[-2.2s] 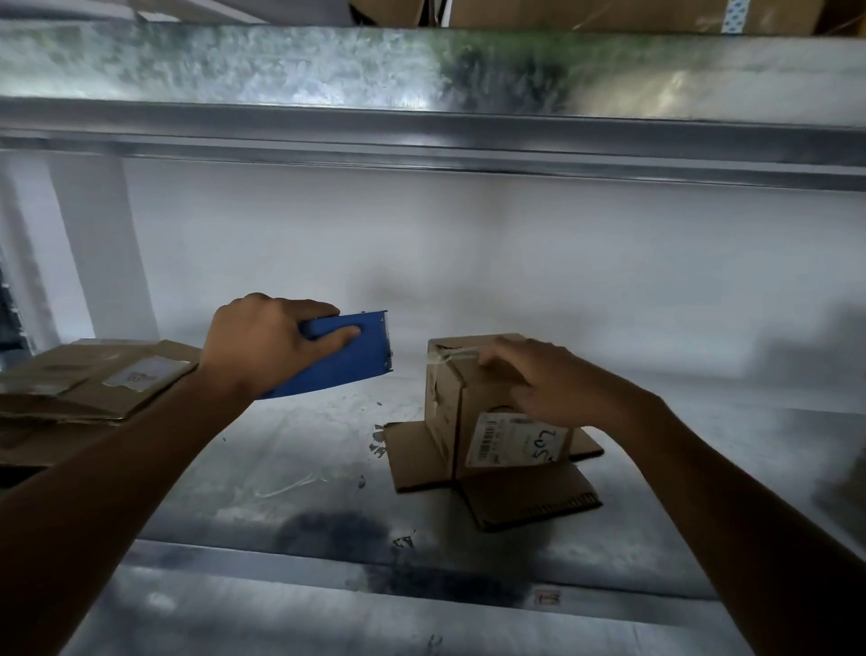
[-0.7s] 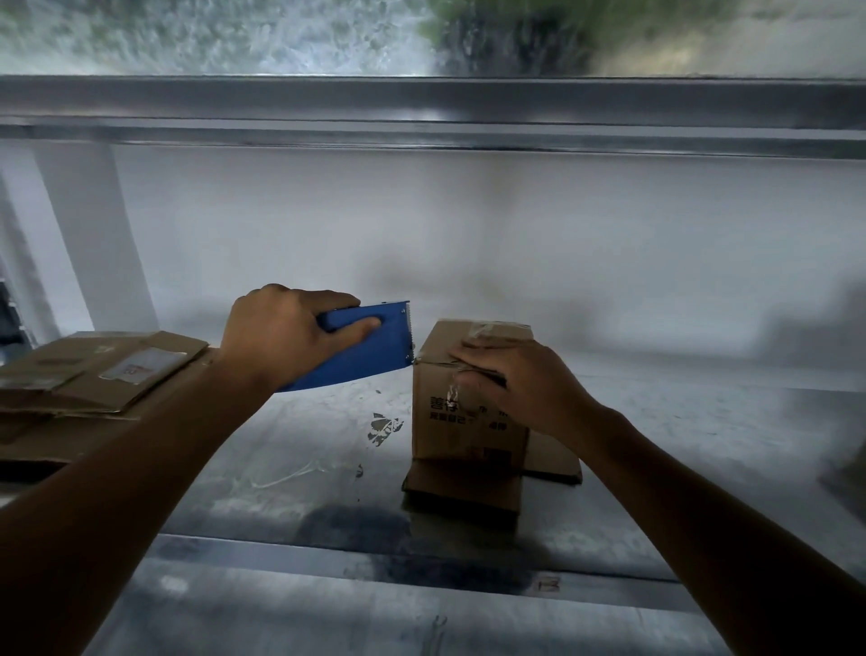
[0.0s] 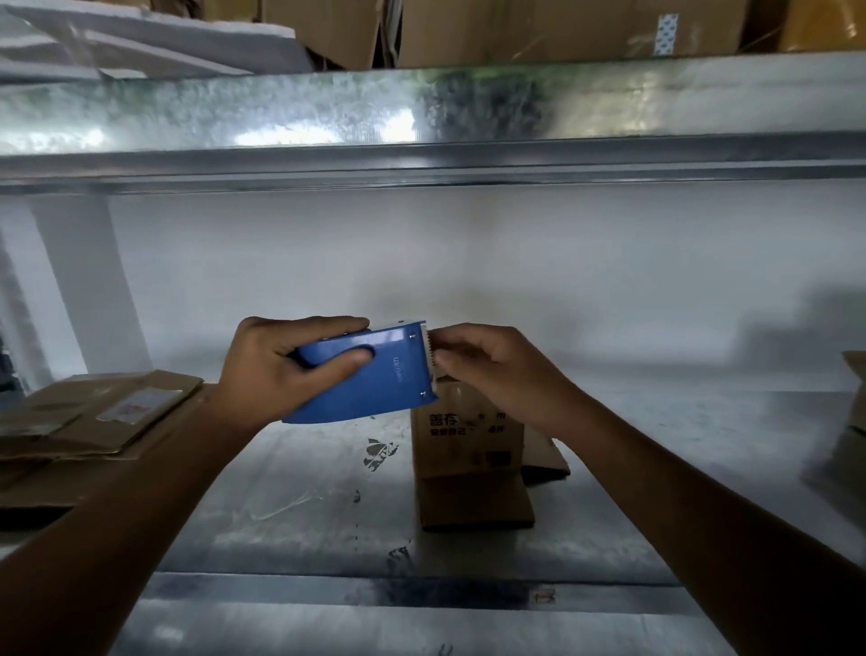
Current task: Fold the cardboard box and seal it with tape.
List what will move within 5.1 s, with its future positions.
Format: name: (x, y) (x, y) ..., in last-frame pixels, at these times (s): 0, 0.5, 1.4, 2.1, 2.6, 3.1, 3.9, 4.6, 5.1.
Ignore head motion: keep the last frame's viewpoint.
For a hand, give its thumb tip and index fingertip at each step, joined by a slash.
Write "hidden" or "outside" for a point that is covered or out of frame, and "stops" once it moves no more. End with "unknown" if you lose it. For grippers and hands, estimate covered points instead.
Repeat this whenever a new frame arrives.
blue tape dispenser: (363, 376) (376, 382) (392, 386) (333, 383) (329, 374) (336, 372) (342, 384) (337, 398) (324, 392)
left hand: (359, 347)/(358, 319) (365, 348)/(363, 317) (359, 357)/(352, 320) (335, 361)/(335, 338) (319, 337)/(336, 335) (343, 330)/(349, 339) (341, 344)/(349, 354) (347, 352)/(346, 369) (336, 344)/(337, 367)
right hand: (439, 355)/(424, 337) (449, 364)/(438, 358) (446, 352)/(441, 359) (532, 332)/(526, 342) (525, 366)/(524, 374) (532, 371)/(525, 377) (518, 370)/(508, 372) (436, 360)/(415, 337) (433, 389)/(411, 368)

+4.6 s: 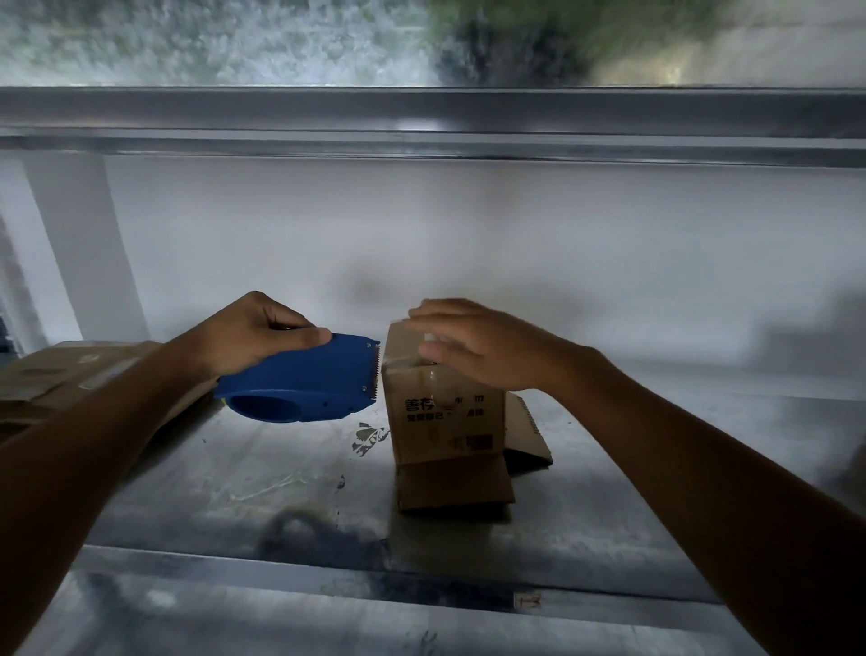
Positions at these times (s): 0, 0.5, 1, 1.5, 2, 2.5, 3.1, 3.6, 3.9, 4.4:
blue tape dispenser: (303, 379) (298, 372) (285, 366) (279, 374) (326, 369) (318, 374) (300, 414) (268, 425) stops
left hand: (332, 329)/(332, 347) (320, 321)/(322, 345) (308, 324)/(315, 329) (305, 345)/(313, 345) (357, 339)/(347, 332) (335, 354)/(302, 357) (318, 398)/(293, 388) (353, 336)/(347, 321) (412, 342)/(430, 353) (408, 353)/(417, 339)
right hand: (427, 343)/(408, 317) (424, 373)/(402, 350) (396, 366)/(381, 349) (395, 367)/(386, 339) (397, 366)/(393, 345) (398, 367)/(381, 375) (391, 365)/(385, 374) (448, 318)/(441, 291) (474, 355)/(480, 324) (503, 359)/(500, 325)

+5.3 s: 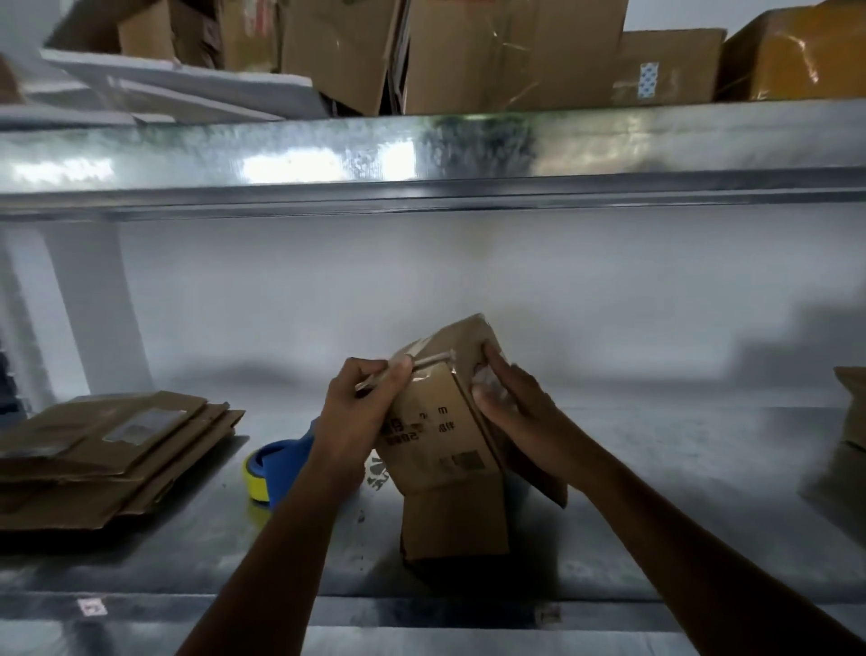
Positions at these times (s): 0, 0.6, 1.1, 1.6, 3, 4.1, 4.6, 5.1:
small cardboard box with white shipping label: (444, 426) (448, 416) (458, 391) (463, 412) (486, 446) outside (853, 434) outside
left hand: (409, 356)/(398, 371) (403, 344)/(409, 383) (369, 386)/(388, 407) (396, 385)/(423, 406) (413, 419)/(425, 430) (853, 410)/(860, 424) (847, 401)/(852, 413) outside/(837, 423)
right hand: (472, 378)/(471, 344) (550, 366)/(554, 345) (547, 423)/(524, 400) (510, 387)/(504, 368) (569, 425)/(545, 409) outside outside outside

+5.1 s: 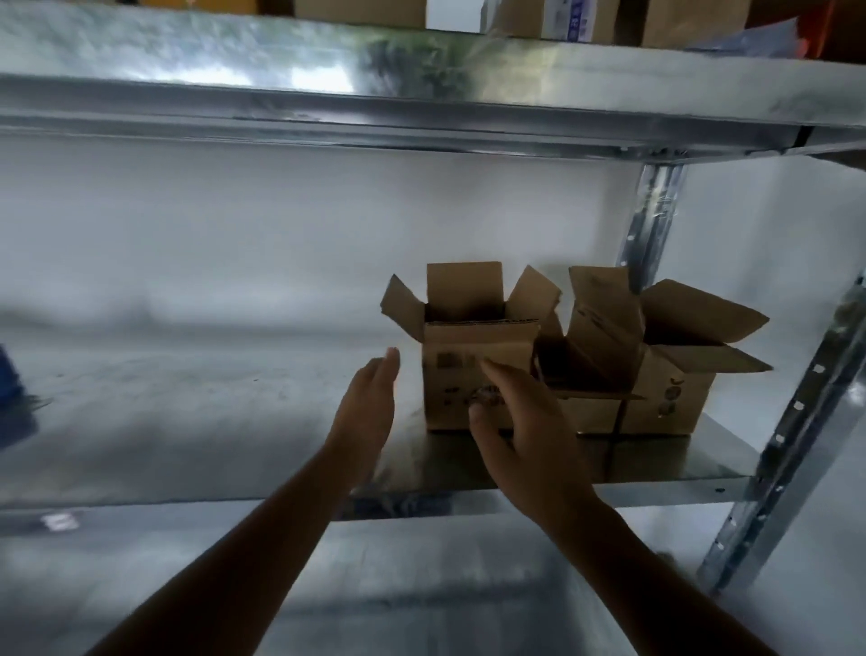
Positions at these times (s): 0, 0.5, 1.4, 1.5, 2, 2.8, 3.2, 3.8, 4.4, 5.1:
cardboard box with barcode and red-printed white tape: outside outside outside outside outside outside outside outside outside (100, 369)
left hand: (392, 345)/(398, 352) (110, 444)/(98, 395) outside outside outside outside outside outside outside outside/(47, 312)
right hand: (474, 400)/(481, 360) (157, 439)/(180, 373) outside outside outside outside outside outside outside (82, 331)/(116, 281)

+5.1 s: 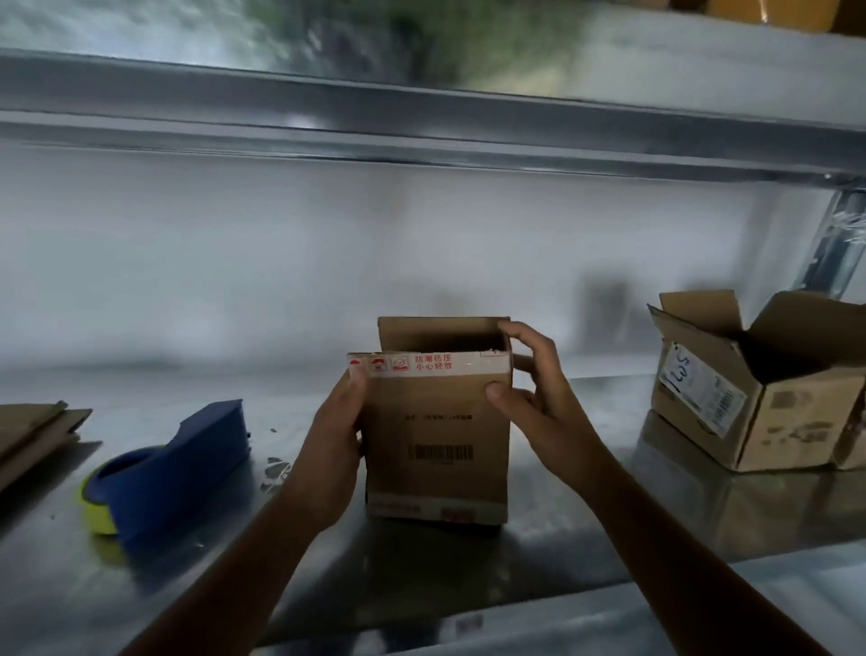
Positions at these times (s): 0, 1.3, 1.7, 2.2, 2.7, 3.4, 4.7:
blue tape dispenser: (169, 473) (169, 473) (169, 473) (169, 473) (169, 473) (169, 473) (190, 457)
cardboard box with barcode and red-printed white tape: (437, 425) (474, 428) (483, 429) (479, 436) (465, 444) (421, 461) (357, 472)
left hand: (359, 367)/(396, 363) (413, 411)/(431, 390) (411, 366)/(446, 362) (418, 364)/(406, 344) (408, 371)/(411, 372) (381, 408)/(379, 398) (205, 441)/(178, 408)
right hand: (490, 388)/(496, 329) (502, 391)/(516, 309) (521, 370)/(502, 340) (517, 375)/(533, 330) (504, 372)/(498, 371) (448, 391)/(435, 376) (360, 418)/(364, 378)

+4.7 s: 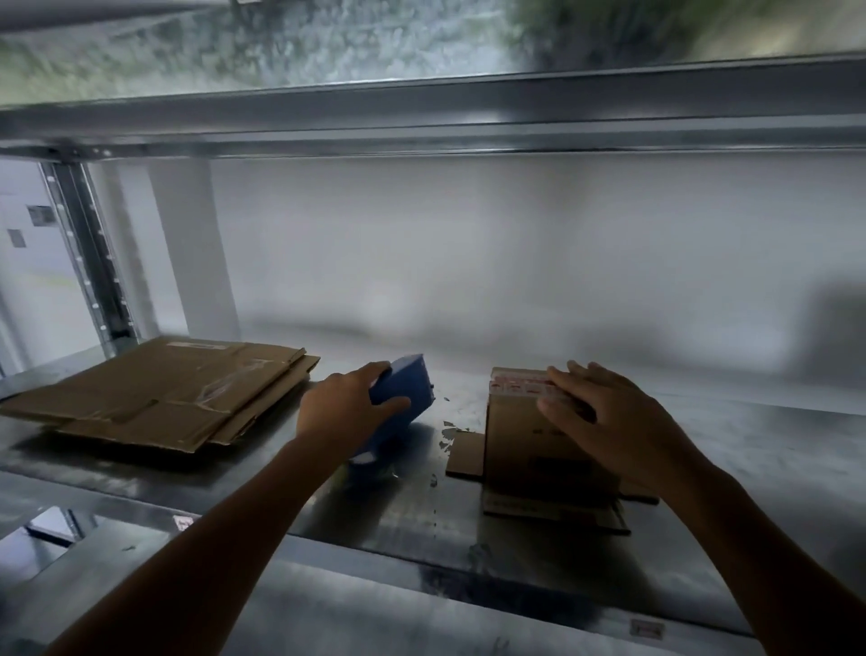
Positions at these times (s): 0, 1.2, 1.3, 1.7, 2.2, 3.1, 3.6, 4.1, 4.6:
blue tape dispenser: (392, 403) (544, 364) (545, 364) (559, 365) (547, 372) (540, 359) (541, 342) (497, 341) (481, 339)
cardboard box with barcode and red-printed white tape: (545, 444) (563, 441) stops
left hand: (407, 392)/(388, 362) (512, 373)/(535, 317) (510, 375)/(526, 319) (518, 375)/(535, 317) (506, 381)/(526, 324) (502, 373)/(531, 315) (506, 346)/(529, 299) (488, 316)/(496, 310) (477, 306)/(484, 305)
right hand: (547, 395)/(546, 361) (592, 355)/(578, 337) (586, 359)/(574, 339) (581, 357)/(561, 333) (567, 365)/(546, 353) (626, 346)/(623, 346) (667, 350)/(676, 369) (630, 366)/(632, 375) (623, 363)/(625, 374)

